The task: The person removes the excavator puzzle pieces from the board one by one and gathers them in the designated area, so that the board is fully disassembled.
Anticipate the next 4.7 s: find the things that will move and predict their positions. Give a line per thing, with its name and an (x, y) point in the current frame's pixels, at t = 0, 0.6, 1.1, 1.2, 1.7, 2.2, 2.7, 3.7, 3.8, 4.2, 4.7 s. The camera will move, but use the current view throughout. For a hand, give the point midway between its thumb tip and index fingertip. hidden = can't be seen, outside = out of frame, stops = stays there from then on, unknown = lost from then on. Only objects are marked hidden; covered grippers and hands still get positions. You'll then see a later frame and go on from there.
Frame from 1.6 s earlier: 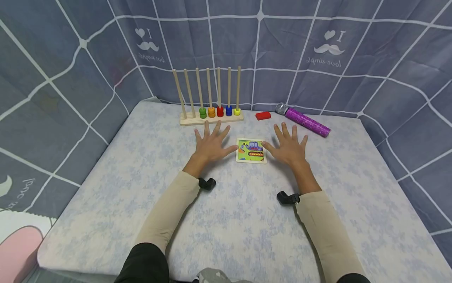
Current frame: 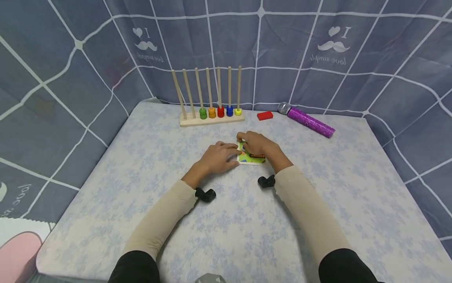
green top-left corner puzzle piece: (242, 145) (241, 145) (247, 142) (248, 142) (249, 138) (286, 144) stops
right hand: (238, 144) (239, 140) (241, 143) (241, 145) (244, 139) (282, 144) (284, 148) (244, 147) (245, 147) (245, 148) (249, 143)

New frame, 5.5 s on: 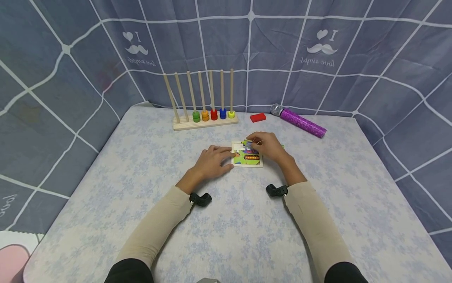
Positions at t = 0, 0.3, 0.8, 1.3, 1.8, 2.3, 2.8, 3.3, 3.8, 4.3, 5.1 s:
green and blue top-edge puzzle piece: (248, 142) (271, 139) (293, 147) stops
green top-right corner puzzle piece: (256, 146) (256, 146) (256, 146) (256, 146) (256, 146) (253, 145) (255, 145) (257, 145) (294, 139) (307, 148) (308, 149)
right hand: (248, 141) (273, 138) (295, 145) (295, 147) (280, 140) (249, 146) (251, 147) (251, 147) (289, 140) (306, 150) (306, 148)

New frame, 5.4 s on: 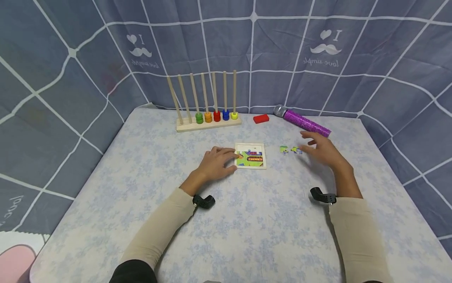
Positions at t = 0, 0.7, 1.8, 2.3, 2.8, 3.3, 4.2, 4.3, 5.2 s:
orange and green left-edge puzzle piece: (241, 156) (241, 155) (248, 143) (290, 161) (286, 160) (286, 160) hidden hidden hidden
right hand: (297, 140) (241, 155) (251, 143) (292, 160) (289, 160) (288, 159) (247, 155) stops

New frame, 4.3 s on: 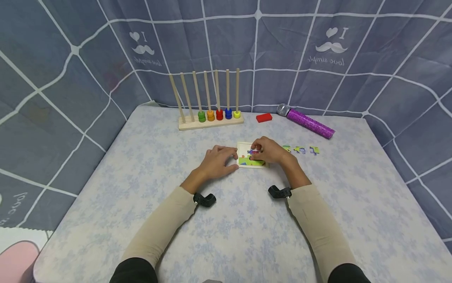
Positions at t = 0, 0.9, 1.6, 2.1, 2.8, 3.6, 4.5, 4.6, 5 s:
purple and red center puzzle piece: (253, 153) (252, 151) (291, 147) (303, 160) stops
purple and red right-edge puzzle piece: (261, 155) (261, 155) (261, 155) (261, 155) (261, 155) (260, 155) (260, 154) (259, 153) (276, 142)
right hand: (249, 154) (249, 153) (290, 149) (302, 161) (302, 161) (259, 155) (259, 154) (259, 154) (276, 143)

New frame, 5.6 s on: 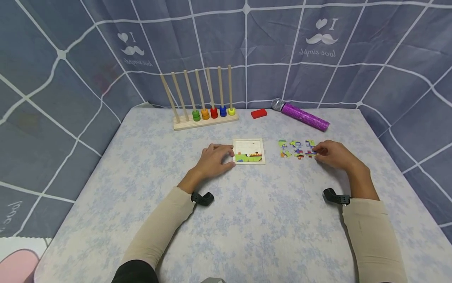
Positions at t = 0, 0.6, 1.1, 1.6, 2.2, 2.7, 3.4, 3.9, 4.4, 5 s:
green bottom-left corner puzzle piece: (239, 158) (239, 158) (239, 158) (239, 158) (239, 158) (240, 157) (240, 156) (241, 152) (284, 161) (285, 162)
right hand: (312, 154) (314, 154) (296, 145) (240, 156) (240, 158) (240, 158) (239, 158) (242, 153) (284, 162) (286, 166)

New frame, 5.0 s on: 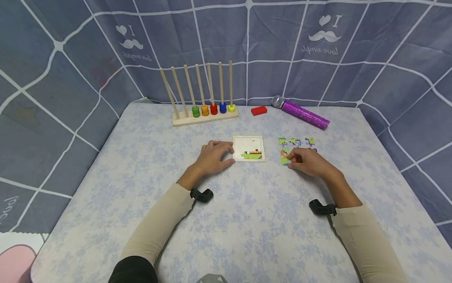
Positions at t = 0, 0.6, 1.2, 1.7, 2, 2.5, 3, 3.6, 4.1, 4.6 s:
right hand: (286, 164) (287, 165) (286, 161) (249, 151) (246, 156) stops

